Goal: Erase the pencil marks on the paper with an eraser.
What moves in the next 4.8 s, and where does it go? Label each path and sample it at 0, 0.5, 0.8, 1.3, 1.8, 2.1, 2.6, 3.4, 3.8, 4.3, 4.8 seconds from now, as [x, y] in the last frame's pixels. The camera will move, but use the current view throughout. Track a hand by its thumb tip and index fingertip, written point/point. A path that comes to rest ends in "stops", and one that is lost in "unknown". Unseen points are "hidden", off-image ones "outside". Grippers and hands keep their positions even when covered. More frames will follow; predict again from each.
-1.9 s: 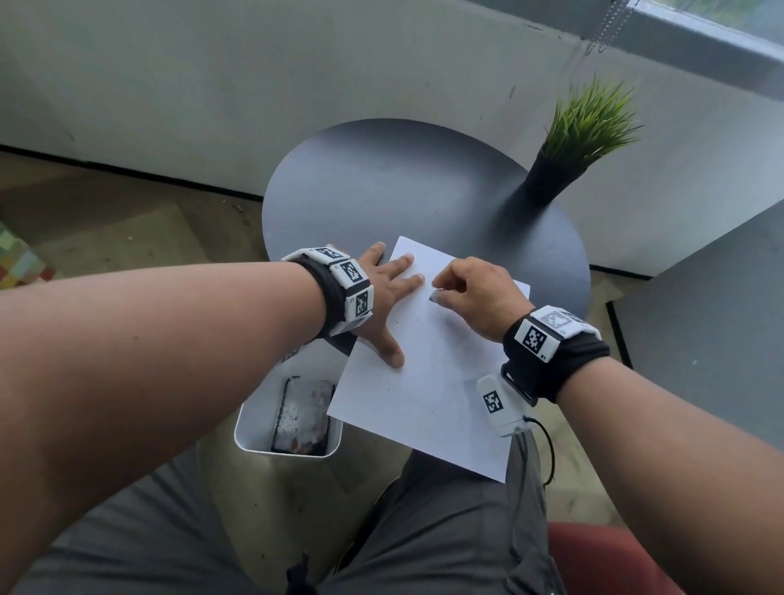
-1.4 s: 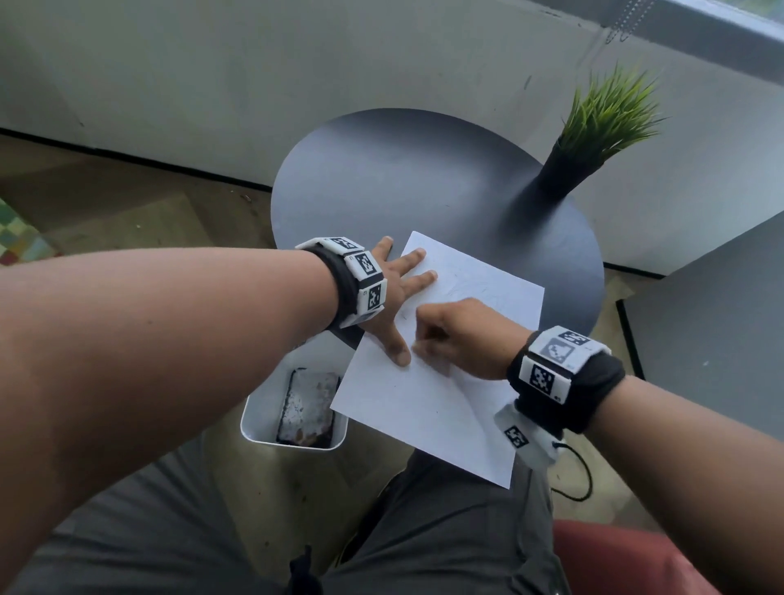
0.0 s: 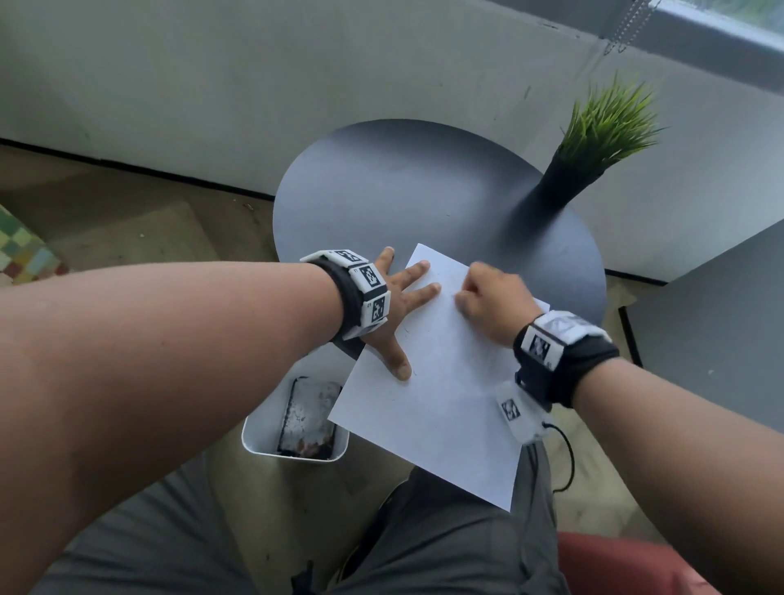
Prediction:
small white eraser: hidden [417, 345] [429, 336] [449, 323] [467, 310] [438, 323] [428, 339] [411, 367] [434, 323] [445, 312] [456, 301]
left hand: [408, 379]/[436, 282] [406, 377]/[436, 282] [404, 377]/[437, 283] [405, 372]/[445, 285] [407, 366]/[447, 288] [403, 368]/[440, 290] [401, 370]/[441, 279] [400, 371]/[441, 276] [410, 361]/[434, 285] [409, 372]/[435, 277] [406, 376]/[432, 284]
right hand: [461, 295]/[467, 296] [427, 340]/[432, 337] [436, 325]/[442, 321] [444, 337]/[447, 334] [470, 308]/[478, 308] [444, 318]/[451, 315] [419, 361]/[423, 358] [422, 368]/[425, 365] [437, 322]/[444, 319] [417, 351]/[423, 349] [459, 301]/[468, 300]

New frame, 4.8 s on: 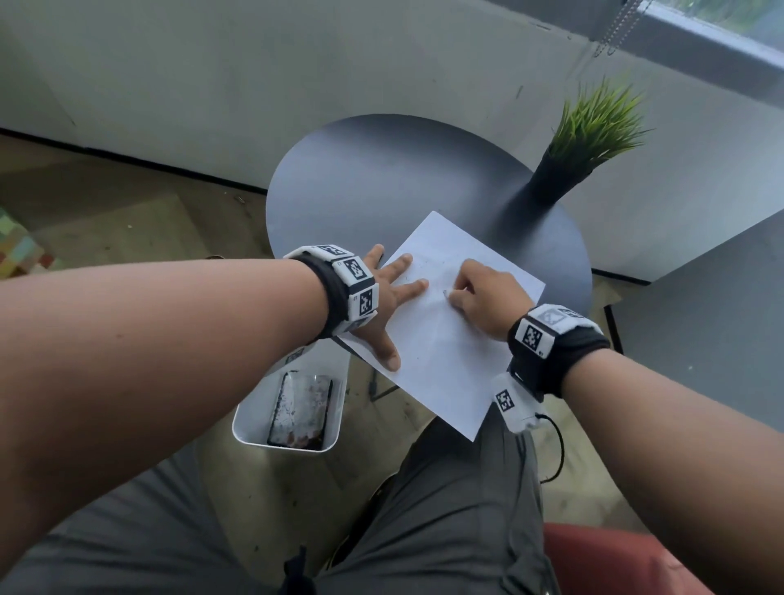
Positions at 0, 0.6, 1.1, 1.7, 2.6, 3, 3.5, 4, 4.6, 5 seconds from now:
small white eraser: [447, 294] [440, 324] [440, 327] hidden hidden hidden [441, 286] [406, 331] [440, 292] [443, 297]
right hand: [450, 294]/[458, 293] [446, 322]/[451, 319] [444, 324]/[456, 324] [432, 323]/[441, 320] [419, 322]/[420, 320] [431, 305]/[434, 302] [445, 284]/[453, 283] [417, 330]/[421, 329] [447, 291]/[455, 288] [431, 318]/[436, 316]

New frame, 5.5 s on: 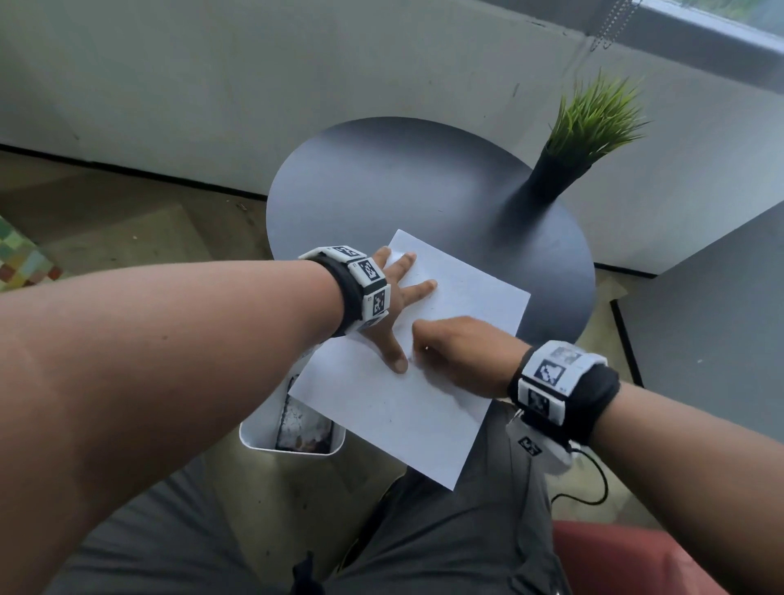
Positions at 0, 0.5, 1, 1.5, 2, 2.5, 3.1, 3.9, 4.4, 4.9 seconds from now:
small white eraser: [448, 303] [452, 309] [456, 301] [459, 292] [456, 297] [451, 302] [446, 308] [457, 308] [457, 314] [456, 321]
left hand: [403, 371]/[433, 277] [405, 372]/[435, 280] [406, 373]/[435, 278] [406, 355]/[428, 276] [405, 362]/[425, 273] [398, 365]/[426, 271] stops
right hand: [427, 358]/[432, 355] [458, 307]/[467, 306] [428, 338]/[432, 335] [464, 289]/[475, 288] [461, 297]/[466, 295] [421, 342]/[427, 339] [452, 308]/[461, 307] [464, 307]/[471, 304] [432, 335]/[433, 329] [421, 362]/[427, 358]

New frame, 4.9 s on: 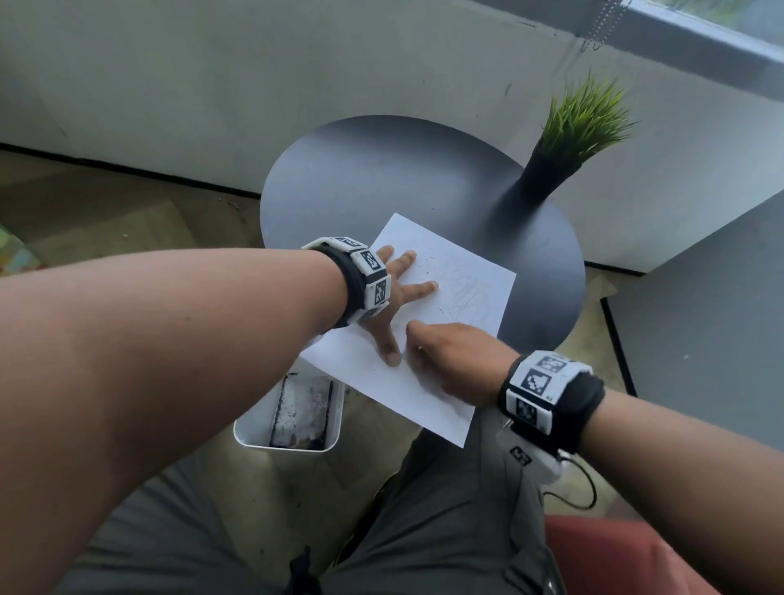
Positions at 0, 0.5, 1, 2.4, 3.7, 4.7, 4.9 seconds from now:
small white eraser: [449, 318] [448, 325] hidden [423, 325] [455, 308] [442, 322] [441, 323]
left hand: [395, 366]/[433, 279] [395, 366]/[431, 280] [408, 365]/[423, 290] [412, 368]/[434, 277] [419, 365]/[442, 280] [416, 369]/[440, 279] [416, 371]/[440, 281]
right hand: [415, 358]/[421, 354] [450, 324]/[459, 319] [451, 301]/[456, 292] [429, 322]/[435, 319] [456, 304]/[466, 302] [449, 316]/[450, 313] [437, 330]/[440, 328]

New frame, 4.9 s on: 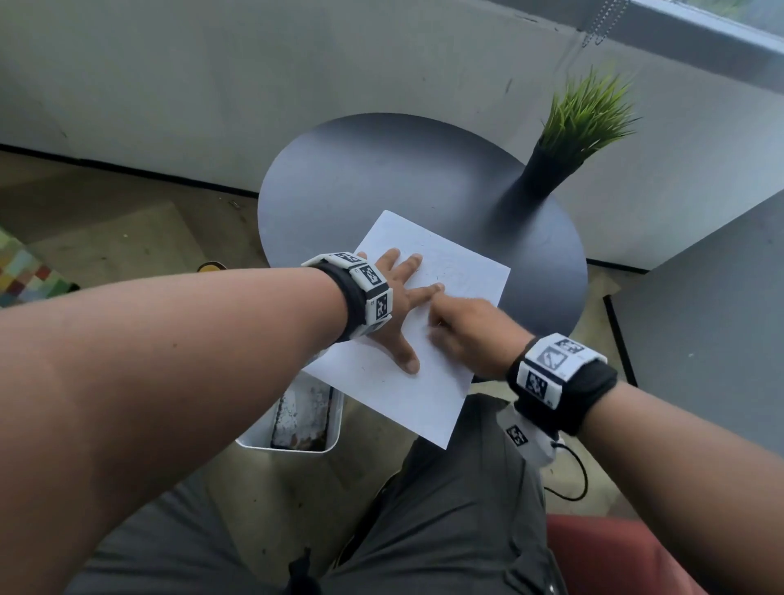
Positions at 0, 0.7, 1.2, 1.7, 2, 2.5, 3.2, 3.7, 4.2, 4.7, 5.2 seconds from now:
small white eraser: [441, 323] [440, 327] [440, 330] [438, 345] [440, 345] [442, 347] [453, 327] [460, 315] [466, 304] [470, 297] [467, 297]
left hand: [416, 372]/[440, 280] [415, 373]/[441, 277] [418, 373]/[442, 275] [412, 366]/[440, 278] [416, 367]/[433, 287] [429, 375]/[448, 284] [428, 378]/[445, 283] [428, 377]/[449, 284] [427, 377]/[449, 284] [430, 377]/[444, 287] [433, 358]/[425, 264]
right hand: [437, 330]/[440, 328] [429, 347]/[434, 346] [446, 331]/[450, 327] [448, 346]/[449, 340] [427, 369]/[428, 362] [453, 346]/[450, 343] [435, 360]/[436, 357] [467, 317]/[471, 316] [470, 302]/[478, 300] [472, 292]/[483, 292] [469, 296]/[473, 294]

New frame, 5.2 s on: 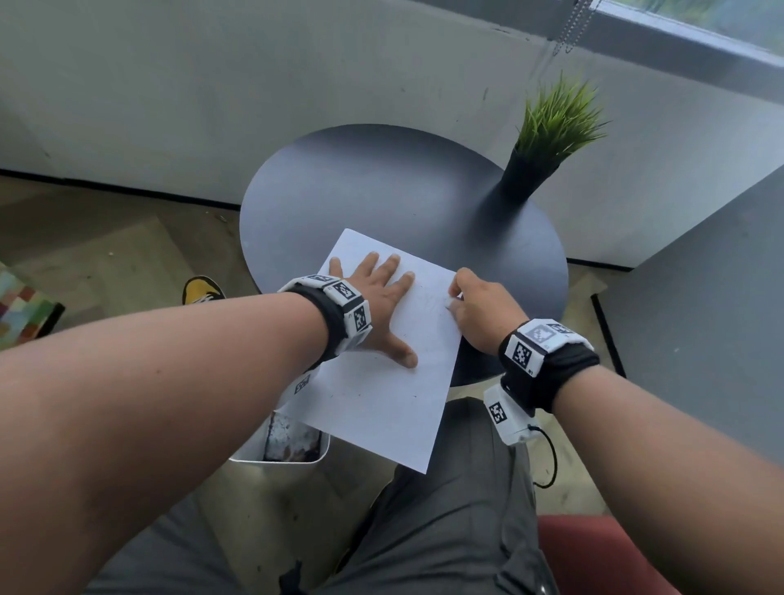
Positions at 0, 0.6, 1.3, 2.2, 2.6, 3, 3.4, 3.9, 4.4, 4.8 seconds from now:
small white eraser: [450, 302] [408, 317] [398, 305] [432, 285] [415, 297] [407, 312] [398, 329] [435, 299] [440, 303] hidden
left hand: [417, 363]/[408, 270] [416, 372]/[405, 277] [404, 366]/[400, 274] [401, 366]/[398, 271] [401, 368]/[400, 272] [403, 366]/[400, 272] [403, 369]/[409, 276] [403, 366]/[414, 276] [404, 368]/[424, 282] [398, 372]/[426, 283]
right hand: [451, 301]/[455, 298] [412, 314]/[412, 310] [404, 302]/[406, 302] [433, 282]/[439, 285] [419, 292]/[423, 289] [405, 294]/[411, 293] [406, 328]/[411, 326] [436, 299]/[444, 300] [440, 301]/[445, 300] [445, 305]/[451, 304]

